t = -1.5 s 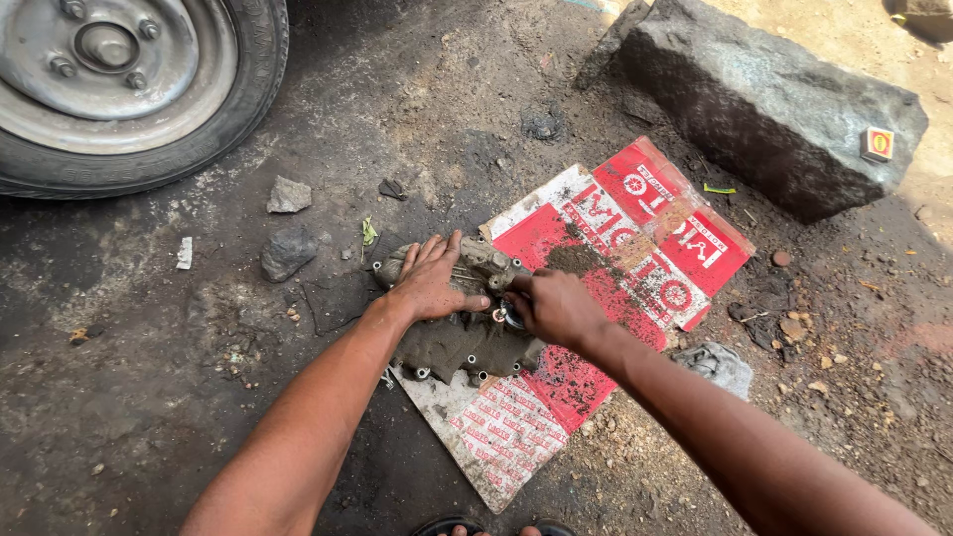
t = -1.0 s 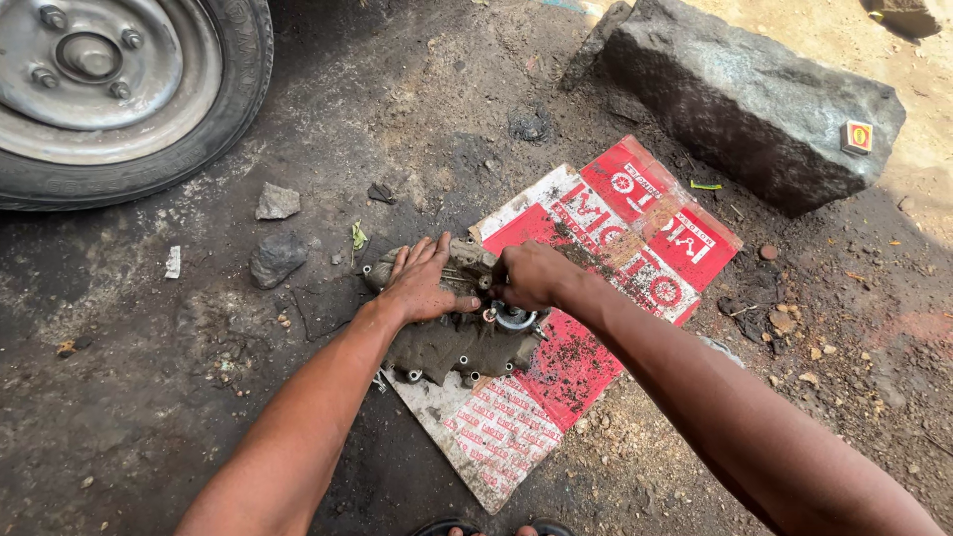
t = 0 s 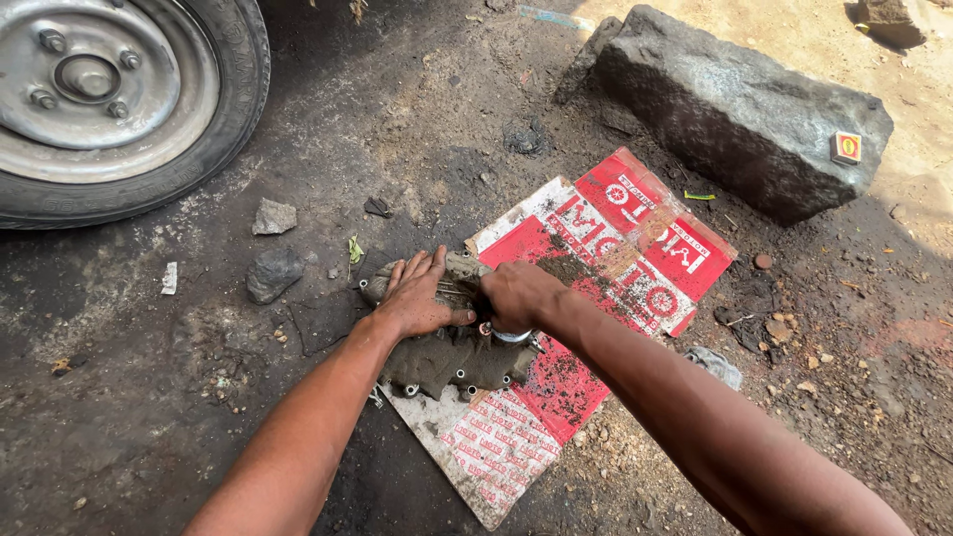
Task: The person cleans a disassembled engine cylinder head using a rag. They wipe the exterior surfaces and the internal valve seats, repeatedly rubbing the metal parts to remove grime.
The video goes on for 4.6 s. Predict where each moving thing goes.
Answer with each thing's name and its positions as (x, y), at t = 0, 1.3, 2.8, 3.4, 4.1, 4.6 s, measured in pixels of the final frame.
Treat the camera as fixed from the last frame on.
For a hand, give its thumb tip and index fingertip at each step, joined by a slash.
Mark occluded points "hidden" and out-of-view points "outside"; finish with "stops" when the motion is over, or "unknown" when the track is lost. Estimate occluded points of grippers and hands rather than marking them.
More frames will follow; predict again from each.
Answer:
flat metal scraper blade: hidden (492, 304) (485, 308) (482, 309) (484, 288) (448, 269)
right hand: (490, 309)/(502, 305) (513, 319)/(504, 296) (482, 305)/(508, 304) (493, 308)/(503, 319) (496, 288)/(504, 288) (457, 276)/(467, 271)

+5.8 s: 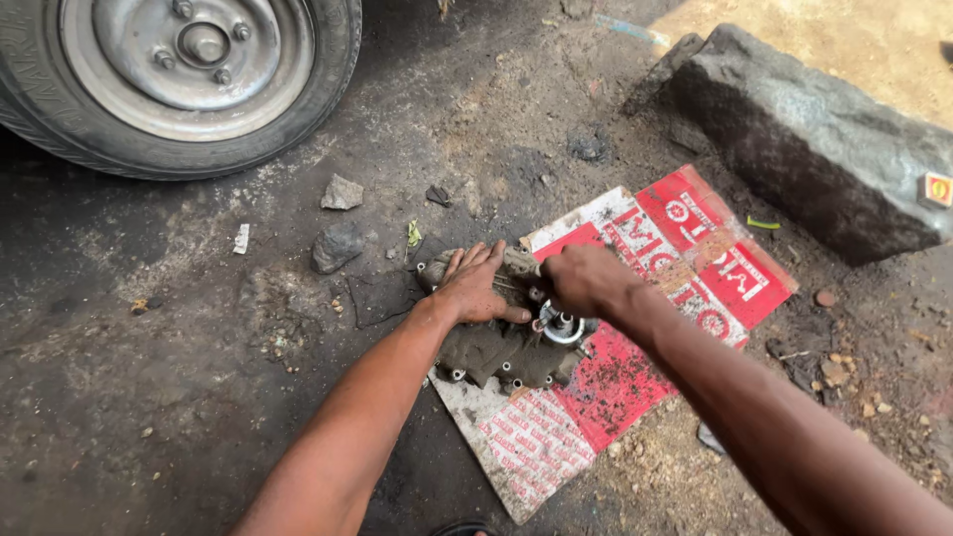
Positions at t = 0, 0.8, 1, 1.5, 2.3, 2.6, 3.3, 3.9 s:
grimy metal engine casing: (500, 323) (499, 323) (499, 321) (500, 322) (509, 328) (512, 330) (546, 320) (528, 312)
flat metal scraper blade: (533, 278) (535, 290) (535, 287) (531, 278) (602, 291) (623, 295) (622, 341) (609, 345)
left hand: (523, 324)/(493, 241) (525, 323)/(494, 239) (525, 322)/(493, 239) (520, 322)/(495, 241) (556, 336)/(532, 326) (542, 335)/(538, 331) (551, 300)/(543, 292) (512, 301)/(502, 282)
right hand: (545, 286)/(563, 289) (550, 292)/(565, 301) (544, 299)/(559, 292) (533, 284)/(553, 294) (608, 299)/(616, 301) (633, 307)/(639, 313) (627, 346)/(648, 360) (614, 347)/(622, 358)

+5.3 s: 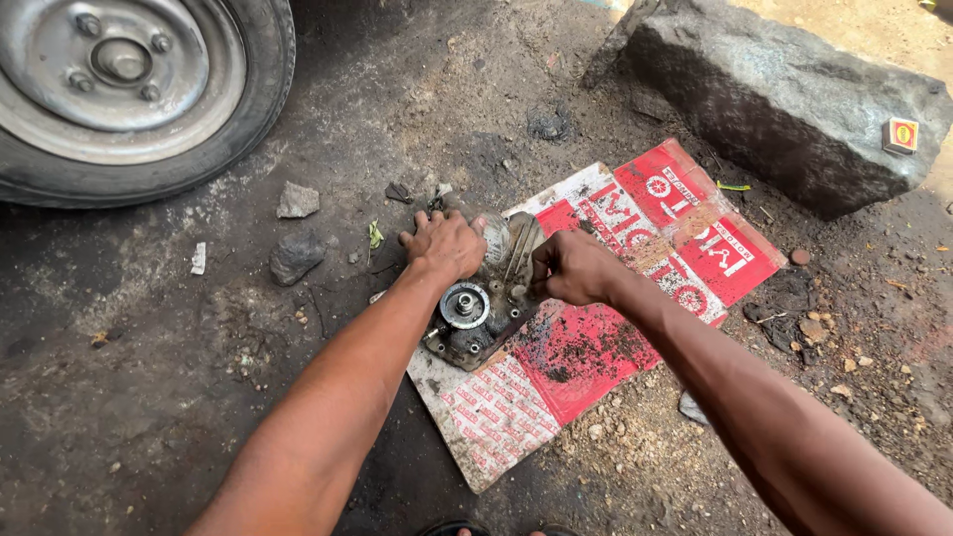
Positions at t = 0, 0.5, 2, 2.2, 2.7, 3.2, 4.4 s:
flat metal scraper blade: (530, 283) (522, 289) (538, 244) (523, 264) (514, 272) (535, 248) (529, 252)
left hand: (481, 218)/(453, 217) (476, 223)/(452, 227) (477, 226)/(456, 226) (479, 230)/(458, 225) (481, 223)/(459, 221) (481, 228)/(455, 217) (469, 237)/(448, 211)
right hand: (540, 285)/(538, 289) (529, 296)/(538, 296) (537, 249)/(536, 251) (528, 275)/(525, 272) (521, 286)/(517, 289) (537, 257)/(537, 254) (534, 253)/(534, 254)

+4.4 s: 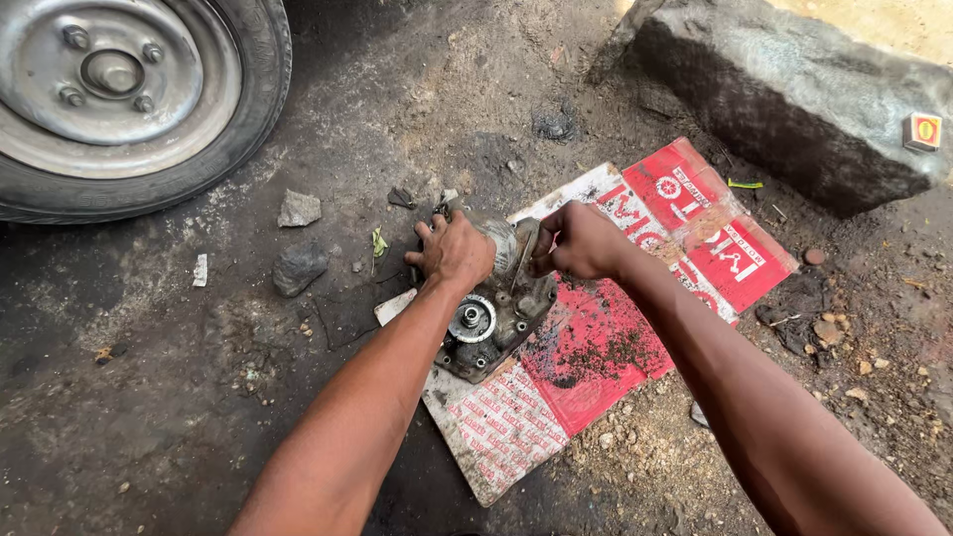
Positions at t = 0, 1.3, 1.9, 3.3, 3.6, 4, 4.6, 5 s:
flat metal scraper blade: (538, 262) (547, 257) (554, 257) (548, 243) (541, 250) (541, 246) (534, 249) (519, 268)
right hand: (543, 264)/(542, 264) (551, 263)/(558, 263) (559, 262)/(570, 255) (566, 234)/(553, 237) (555, 243)/(544, 243) (553, 241)/(544, 241) (541, 247)/(551, 245) (525, 264)/(537, 261)

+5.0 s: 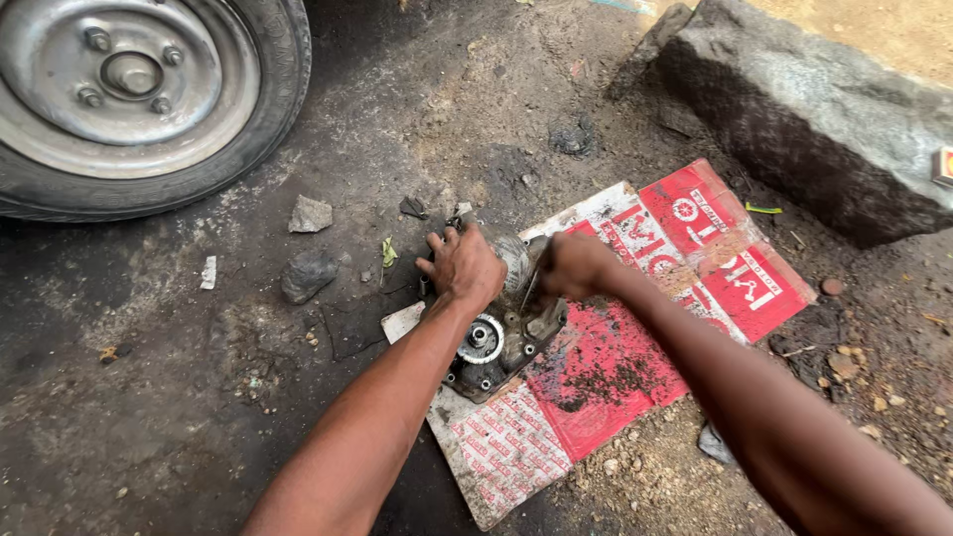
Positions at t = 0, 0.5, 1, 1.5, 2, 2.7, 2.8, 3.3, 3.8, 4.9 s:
flat metal scraper blade: (533, 287) (538, 286) hidden hidden hidden hidden hidden (519, 334) (527, 336) hidden
left hand: (489, 266)/(468, 227) (493, 261)/(472, 234) (494, 267)/(472, 234) (490, 281)/(468, 228) (498, 261)/(476, 243) (501, 260)/(477, 239) (500, 259)/(474, 239) (499, 266)/(472, 232) (504, 260)/(473, 234) (510, 265)/(468, 226)
right hand: (540, 284)/(551, 281) (542, 291)/(547, 291) (536, 320)/(545, 323) (516, 351)/(526, 340) (520, 352)/(529, 345) (514, 336)/(527, 319) (516, 329)/(528, 312) (544, 374)/(515, 330) (542, 364)/(530, 338) (528, 328)/(538, 310)

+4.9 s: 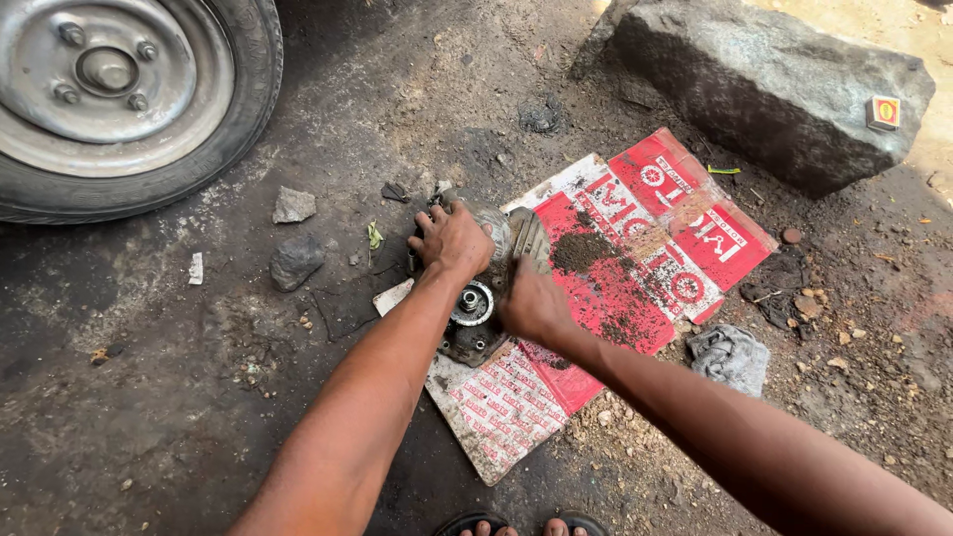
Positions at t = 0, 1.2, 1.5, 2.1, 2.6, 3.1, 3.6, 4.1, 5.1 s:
flat metal scraper blade: hidden hidden hidden (533, 269) (556, 256) (563, 270) (601, 265) (594, 264) (699, 286)
left hand: (490, 231)/(446, 198) (499, 227)/(454, 204) (495, 224)/(453, 205) (490, 226)/(449, 203) (492, 224)/(450, 198) (491, 226)/(449, 200) (492, 229)/(447, 199) (490, 227)/(448, 201) (482, 228)/(449, 245)
right hand: (512, 287)/(520, 270) (517, 313)/(517, 286) (520, 321)/(520, 284) (565, 285)/(541, 265) (574, 269)/(556, 262) (582, 279)/(579, 268) (614, 276)/(633, 300) (618, 275)/(617, 282) (699, 318)/(717, 317)

